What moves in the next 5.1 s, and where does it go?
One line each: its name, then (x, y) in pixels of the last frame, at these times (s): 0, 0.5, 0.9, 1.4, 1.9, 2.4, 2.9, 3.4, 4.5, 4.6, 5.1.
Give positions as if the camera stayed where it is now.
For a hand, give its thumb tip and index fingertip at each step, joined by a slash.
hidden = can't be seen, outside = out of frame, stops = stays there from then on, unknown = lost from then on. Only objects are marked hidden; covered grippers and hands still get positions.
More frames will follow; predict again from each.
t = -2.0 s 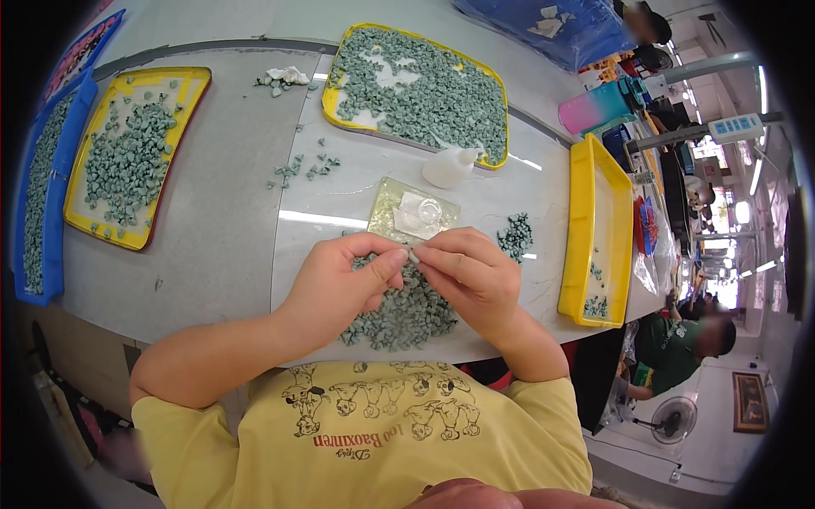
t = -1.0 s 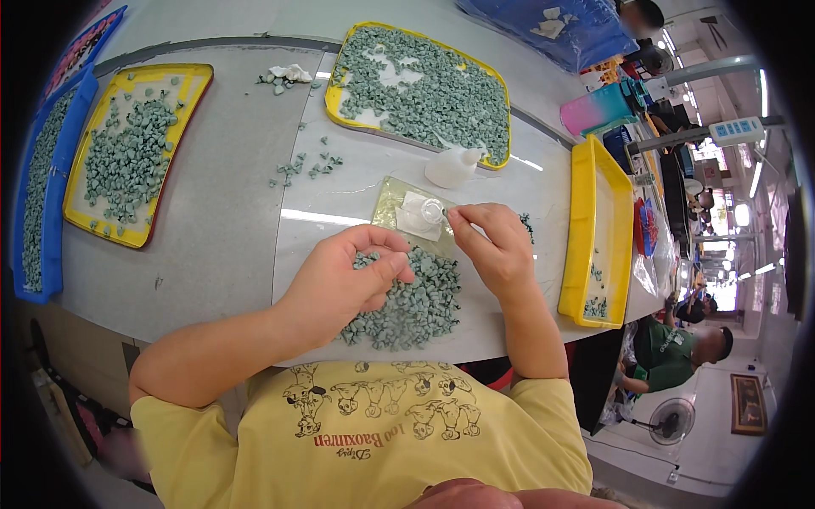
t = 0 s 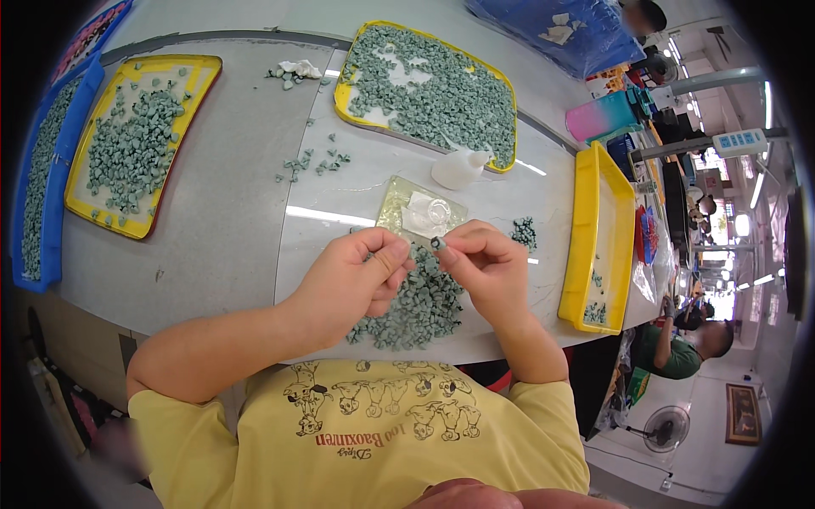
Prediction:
small green plastic piece: (436, 243) (417, 256) (419, 257) hidden hidden hidden hidden hidden hidden hidden hidden
small green plastic piece: hidden hidden hidden hidden (480, 230) (434, 260) (470, 220) (455, 213) (421, 257) (420, 258) (426, 259)
left hand: (403, 245)/(406, 265) (402, 250)/(408, 271) (407, 256)/(401, 273) (405, 254)/(419, 265) (415, 253)/(430, 261) (422, 265)/(428, 273) (418, 260)/(428, 255) (412, 256)/(419, 249) (406, 249)/(411, 278) (406, 252)/(411, 279) (415, 254)/(413, 280)
right hand: (442, 253)/(444, 248) (428, 272)/(426, 262) (435, 273)/(429, 257) (520, 235)/(522, 223) (493, 242)/(487, 226) (448, 275)/(446, 260) (482, 238)/(482, 224) (471, 231)/(468, 219) (429, 272)/(435, 264) (425, 273)/(432, 266) (444, 267)/(439, 251)

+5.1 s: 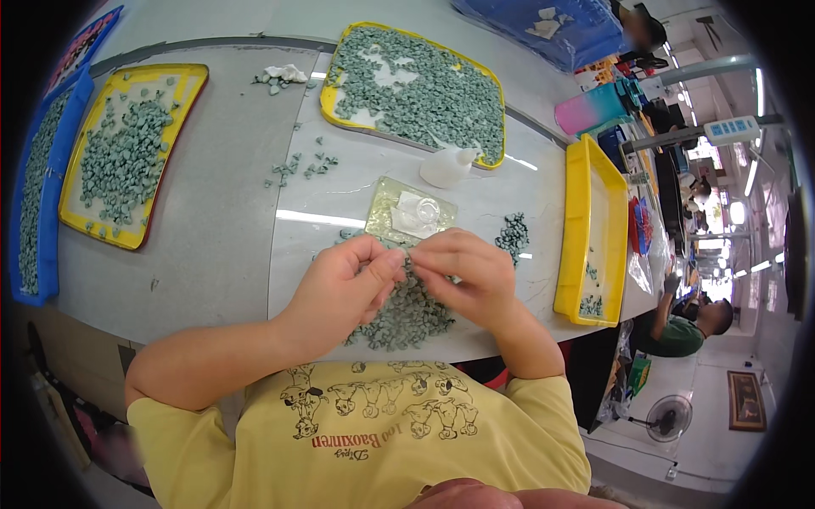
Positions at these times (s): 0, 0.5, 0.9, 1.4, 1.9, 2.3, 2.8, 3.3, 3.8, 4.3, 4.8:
small green plastic piece: hidden hidden (461, 230) (414, 261) (442, 212) (439, 211) (417, 240) (399, 255) (396, 256) (409, 255) (407, 259)
left hand: (395, 255)/(394, 280) (393, 253)/(408, 252) (391, 247)/(408, 257) (400, 269)/(420, 264) (397, 258)/(409, 256) (387, 249)/(386, 258) (382, 237)/(378, 271) (387, 241)/(381, 276) (383, 239)/(381, 276) (396, 263)/(400, 277) (395, 273)/(393, 280)
right hand: (427, 266)/(420, 250) (515, 217)/(518, 210) (470, 240)/(471, 224) (434, 277)/(429, 262) (456, 229)/(456, 219) (452, 230)/(450, 220) (422, 249)/(428, 244) (404, 275)/(408, 265) (404, 269)/(405, 255) (417, 263)/(418, 249) (415, 269)/(412, 258)

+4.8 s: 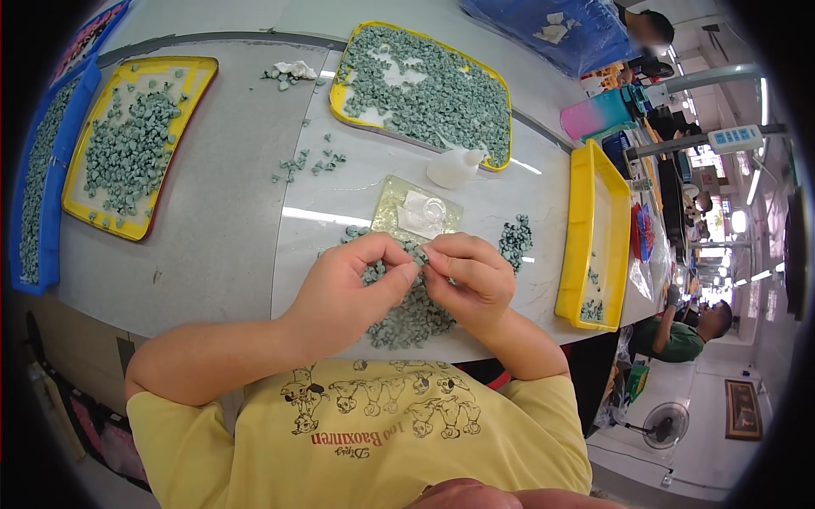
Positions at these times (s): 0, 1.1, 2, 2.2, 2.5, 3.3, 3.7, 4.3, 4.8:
yellowish clear glue plate with white pad: (418, 211) (418, 211) (418, 211) (418, 211) (418, 211) (418, 211) (418, 211) (441, 220) (481, 228)
small green plastic piece: hidden hidden (521, 213) (480, 257) (468, 253) (470, 210) (511, 215) (556, 242) (569, 256)
left hand: (409, 269)/(407, 276) (421, 266)/(438, 271) (424, 216)/(435, 212) (460, 255)/(468, 260) (454, 251)/(462, 258) (426, 240)/(431, 232) (426, 208)/(422, 209) (481, 213)/(473, 221) (507, 212)/(500, 221)
right hand: (427, 266)/(426, 255) (539, 218)/(539, 209) (527, 223)/(529, 208) (494, 261)/(496, 245) (478, 270)/(482, 254) (483, 226)/(483, 211) (520, 220)/(515, 218) (566, 244)/(557, 245) (579, 259)/(571, 258)

